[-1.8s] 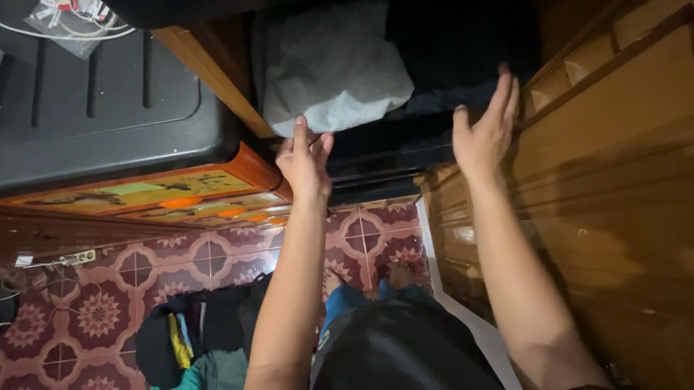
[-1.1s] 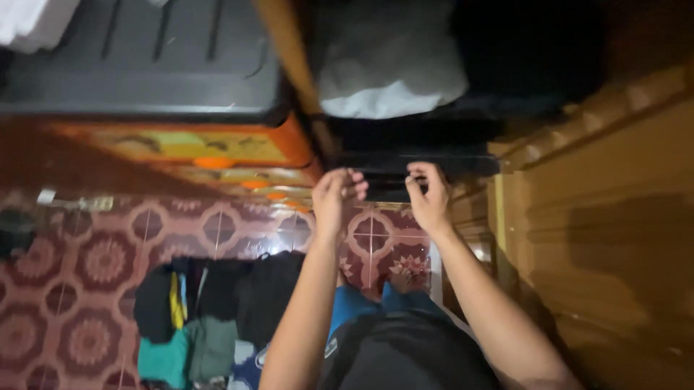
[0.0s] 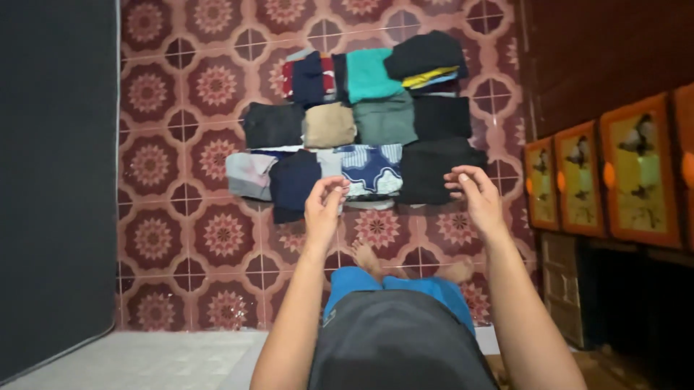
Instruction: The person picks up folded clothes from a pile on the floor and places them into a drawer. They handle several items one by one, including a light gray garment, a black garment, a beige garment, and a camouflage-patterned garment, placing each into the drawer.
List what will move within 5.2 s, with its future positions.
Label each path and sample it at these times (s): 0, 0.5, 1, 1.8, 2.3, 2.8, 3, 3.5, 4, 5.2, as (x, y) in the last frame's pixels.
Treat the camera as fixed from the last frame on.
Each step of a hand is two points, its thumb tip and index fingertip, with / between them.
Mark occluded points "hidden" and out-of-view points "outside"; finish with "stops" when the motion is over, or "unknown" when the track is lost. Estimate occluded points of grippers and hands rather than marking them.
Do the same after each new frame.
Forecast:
left hand: (339, 190)/(341, 180) (292, 164)/(293, 155) (285, 124)/(287, 117) (273, 132)/(277, 127) (311, 133)/(310, 128) (320, 126)/(308, 121) (319, 125)/(310, 122) (316, 124)/(309, 120) (318, 121)/(311, 109) (315, 119)/(316, 112)
right hand: (462, 175)/(455, 170) (410, 123)/(401, 124) (372, 80)/(367, 85) (345, 113)/(345, 117) (347, 123)/(360, 119) (337, 121)/(350, 119) (338, 119)/(350, 120) (326, 122)/(338, 116) (337, 117)/(345, 108) (340, 128)/(341, 123)

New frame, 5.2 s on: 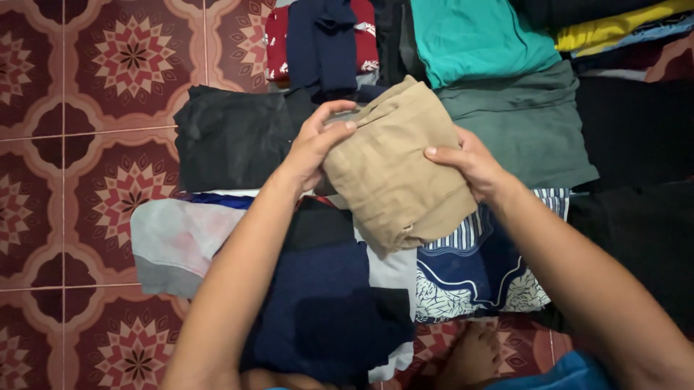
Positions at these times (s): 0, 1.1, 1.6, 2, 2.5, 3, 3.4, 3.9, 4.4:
folded beige garment: (399, 165) (406, 113) hidden hidden hidden hidden hidden hidden hidden
left hand: (352, 124)/(352, 104) (373, 133)/(359, 105) unknown
right hand: (424, 152)/(421, 136) (438, 116)/(436, 103) unknown

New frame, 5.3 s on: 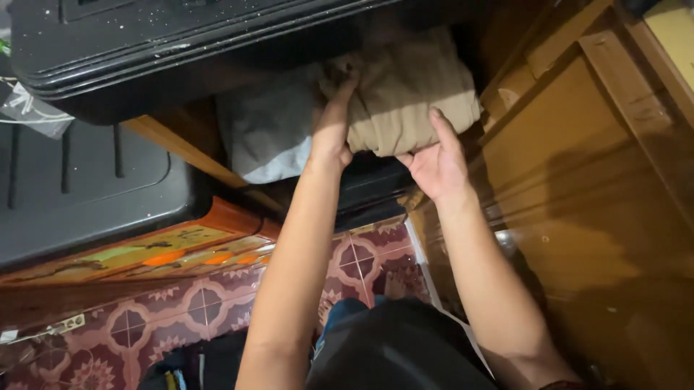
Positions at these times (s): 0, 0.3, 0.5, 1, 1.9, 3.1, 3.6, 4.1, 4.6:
folded beige garment: (403, 95) (421, 89) (424, 91) (422, 90) (408, 78) (408, 89) (404, 83) stops
left hand: (356, 72)/(353, 71) (365, 66)/(347, 58) (374, 37)/(352, 68) (370, 60)/(359, 66) (359, 66)/(343, 67) (392, 108)/(368, 70) (393, 125)/(386, 90) (357, 193)/(355, 171) (268, 344)/(264, 328)
right hand: (431, 112)/(413, 104) (443, 98)/(424, 92) (444, 100)/(428, 101) (419, 123)/(398, 164) (440, 98)/(403, 72) (432, 112)/(415, 60) (421, 135)/(417, 84) (386, 158)/(371, 148) (307, 269)/(291, 267)

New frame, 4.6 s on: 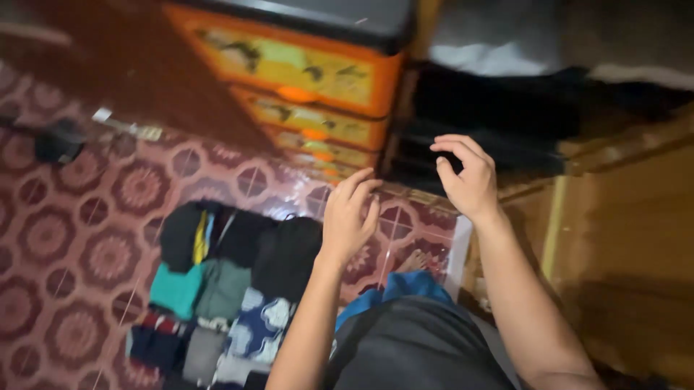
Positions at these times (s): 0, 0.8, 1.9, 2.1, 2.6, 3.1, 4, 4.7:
left hand: (375, 199)/(382, 182) outside outside outside outside outside (198, 361)/(192, 364) (204, 373)/(180, 367)
right hand: (441, 159)/(432, 148) (177, 305)/(165, 301) outside outside outside (151, 360)/(156, 357) (200, 344)/(210, 326) (202, 335)/(208, 329)

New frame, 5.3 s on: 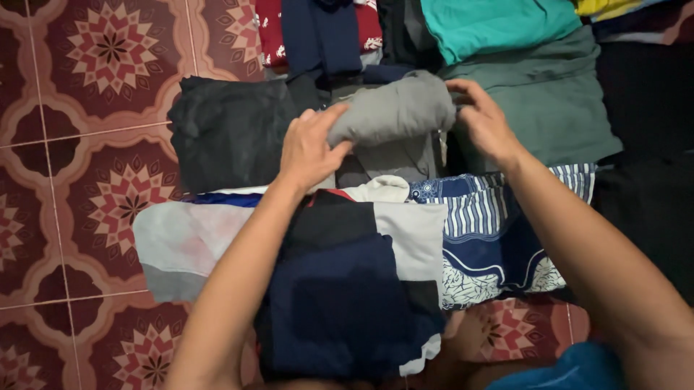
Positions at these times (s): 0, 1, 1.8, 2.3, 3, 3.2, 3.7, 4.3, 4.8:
folded gray garment: (390, 110) (404, 126) (383, 95) (403, 130) (412, 118) (409, 103) (438, 14) hidden hidden
left hand: (351, 146)/(347, 105) (345, 141)/(365, 117) (366, 123)/(328, 91) (372, 142)/(357, 94) (376, 141)/(355, 107) (366, 118)/(344, 92) (229, 52)/(288, 22) unknown
right hand: (458, 115)/(441, 83) (431, 116)/(434, 90) (429, 116)/(425, 85) (424, 117)/(423, 90) (446, 100)/(439, 81) (443, 93)/(443, 74) (506, 52)/(488, 45) unknown

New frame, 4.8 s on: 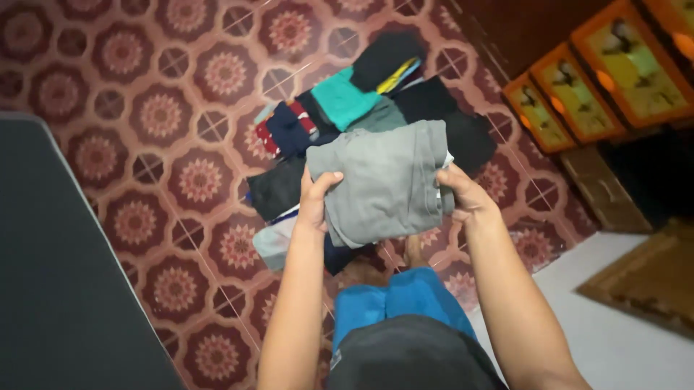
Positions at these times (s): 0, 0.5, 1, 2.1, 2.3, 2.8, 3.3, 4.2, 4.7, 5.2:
folded gray garment: (380, 183) (558, 186) outside outside outside outside outside outside outside outside
left hand: (343, 175)/(329, 151) (527, 144)/(506, 121) outside/(657, 177) outside outside outside outside outside outside outside
right hand: (431, 174)/(421, 152) (604, 193)/(614, 168) outside outside outside outside outside outside outside outside

